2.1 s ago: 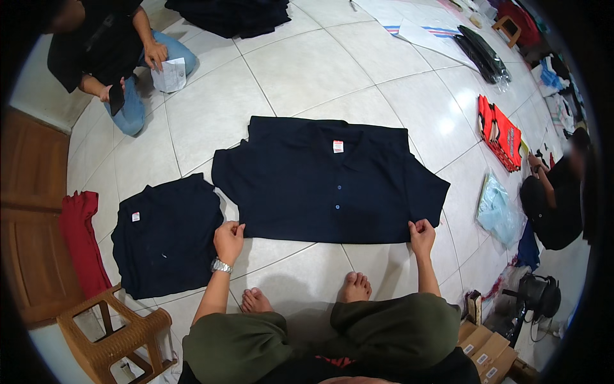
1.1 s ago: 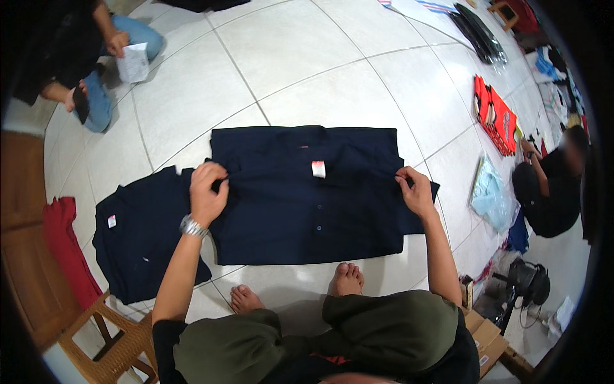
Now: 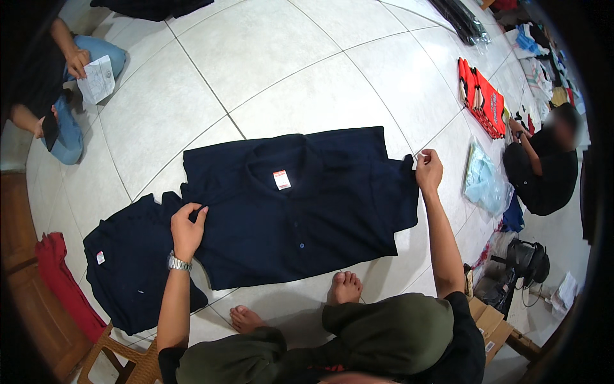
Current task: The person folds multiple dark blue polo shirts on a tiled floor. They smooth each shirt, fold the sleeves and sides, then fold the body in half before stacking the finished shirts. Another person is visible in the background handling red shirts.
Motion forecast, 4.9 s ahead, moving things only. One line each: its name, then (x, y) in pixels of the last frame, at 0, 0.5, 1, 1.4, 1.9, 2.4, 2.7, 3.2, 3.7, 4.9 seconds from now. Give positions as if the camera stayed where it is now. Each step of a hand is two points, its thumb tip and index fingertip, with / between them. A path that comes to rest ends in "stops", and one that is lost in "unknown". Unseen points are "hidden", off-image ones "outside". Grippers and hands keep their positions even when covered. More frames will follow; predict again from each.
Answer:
dark blue polo shirt: (292, 209) (290, 210) (286, 208) (283, 207) (290, 205) (288, 202) (285, 196) (278, 195) (278, 202) (291, 297)
left hand: (205, 208)/(199, 207) (202, 195)/(199, 195) (219, 191)/(214, 182) (220, 195)/(215, 190) (224, 194)/(214, 193) (218, 177)/(211, 177) (218, 189)/(197, 178) (184, 220)/(174, 209) (138, 213)/(127, 202) (106, 293)/(95, 270)
right hand: (419, 155)/(423, 154) (373, 157)/(378, 153) (365, 156)/(364, 149) (374, 162)/(378, 156) (367, 164)/(373, 161) (369, 155)/(379, 154) (375, 155)/(383, 147) (395, 148)/(406, 148) (426, 148)/(430, 142) (508, 201)/(504, 181)

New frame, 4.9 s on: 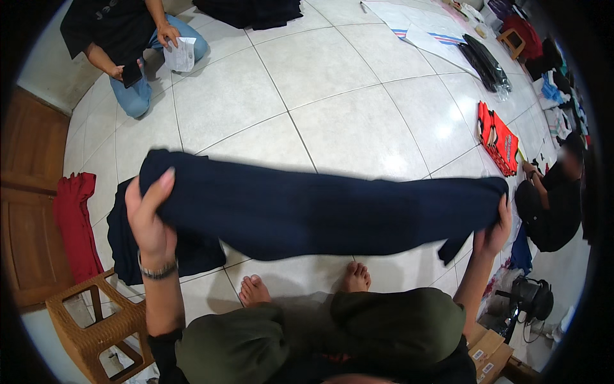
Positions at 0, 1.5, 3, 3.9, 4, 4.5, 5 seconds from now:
dark blue polo shirt: (324, 211) (341, 182) (334, 208) (337, 204) (337, 203) (336, 205) (337, 200)
left hand: (165, 177)/(163, 159) (265, 220)/(249, 225) (291, 161)/(291, 161) (296, 155)/(292, 153) (302, 153)/(298, 149) (315, 150)/(309, 150) (321, 160)/(311, 158)
right hand: (504, 198)/(499, 182) (415, 219)/(424, 213) (377, 167)/(377, 168) (383, 167)/(389, 165) (382, 161)/(385, 157) (370, 162)/(370, 159) (365, 161)/(370, 157)

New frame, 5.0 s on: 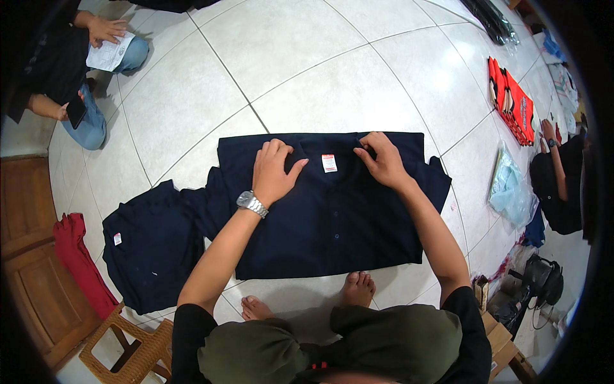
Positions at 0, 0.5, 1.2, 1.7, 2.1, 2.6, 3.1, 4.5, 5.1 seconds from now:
dark blue polo shirt: (328, 205) (328, 202) (319, 199) (312, 199) (330, 200) (323, 193) (321, 203) stops
left hand: (301, 159)/(289, 158) (299, 153)/(277, 151) (238, 188)/(217, 180) (198, 209)/(188, 207) (181, 215)/(170, 204) (251, 248)/(232, 216) (253, 240)/(252, 223) (267, 238)/(251, 195) (276, 239)/(264, 200)
right hand: (358, 151)/(364, 144) (348, 137)/(362, 136) (302, 193)/(287, 174) (256, 201)/(247, 174) (240, 208)/(235, 177) (237, 192)/(232, 166) (288, 204)/(297, 212) (288, 228)/(295, 185) (290, 228)/(294, 192)

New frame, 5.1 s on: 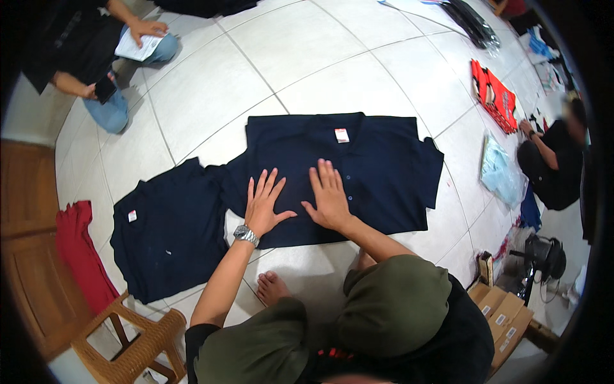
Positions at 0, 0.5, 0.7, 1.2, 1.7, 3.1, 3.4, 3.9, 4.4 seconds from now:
left hand: (293, 216)/(283, 178) (265, 207)/(250, 188) (242, 199)/(227, 184) (244, 205)/(235, 200) (240, 226)/(228, 225) (291, 181)/(274, 147) (292, 192)/(272, 164) (281, 203)/(262, 179) (278, 212)/(267, 212)
right hand: (307, 202)/(313, 166) (304, 203)/(303, 169) (280, 199)/(263, 174) (225, 175)/(218, 168) (250, 161)/(248, 156) (315, 213)/(300, 178) (322, 215)/(307, 185) (311, 198)/(305, 176) (288, 166)/(279, 152)

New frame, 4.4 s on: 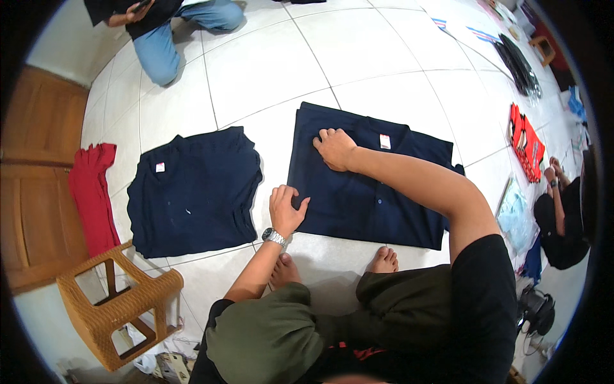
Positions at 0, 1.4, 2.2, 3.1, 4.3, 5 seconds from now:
dark blue polo shirt: (372, 178) (376, 171) (373, 177) (373, 177) (357, 187) (359, 187)
left hand: (307, 199)/(296, 196) (318, 204)/(309, 206) (173, 172)/(170, 171) (274, 192)/(274, 182) (416, 185)/(428, 171) (423, 187)/(433, 176)
right hand: (327, 158)/(322, 143) (337, 186)/(324, 156) (349, 204)/(333, 174) (365, 228)/(356, 210) (459, 208)/(469, 206) (472, 206)/(474, 216)

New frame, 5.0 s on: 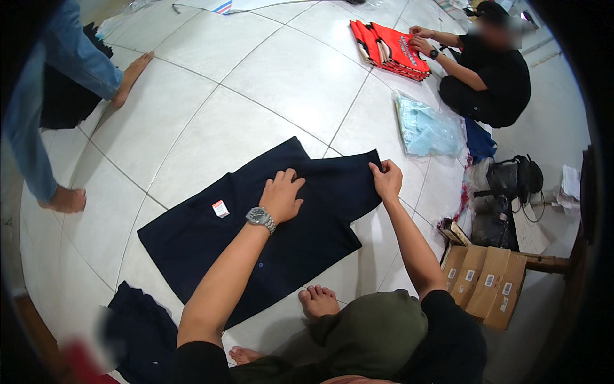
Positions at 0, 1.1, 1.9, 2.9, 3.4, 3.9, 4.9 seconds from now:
left hand: (300, 202)/(303, 181) (305, 179)/(295, 163) (290, 215)/(279, 197) (299, 236)/(295, 196) (300, 241)/(296, 200) (300, 230)/(296, 201) (318, 245)/(318, 235)
right hand: (371, 164)/(380, 171) (333, 242)/(333, 234) (323, 252)/(315, 240) (301, 214)/(305, 185) (353, 197)/(364, 195) (375, 192)/(382, 182) (350, 234)/(347, 226)

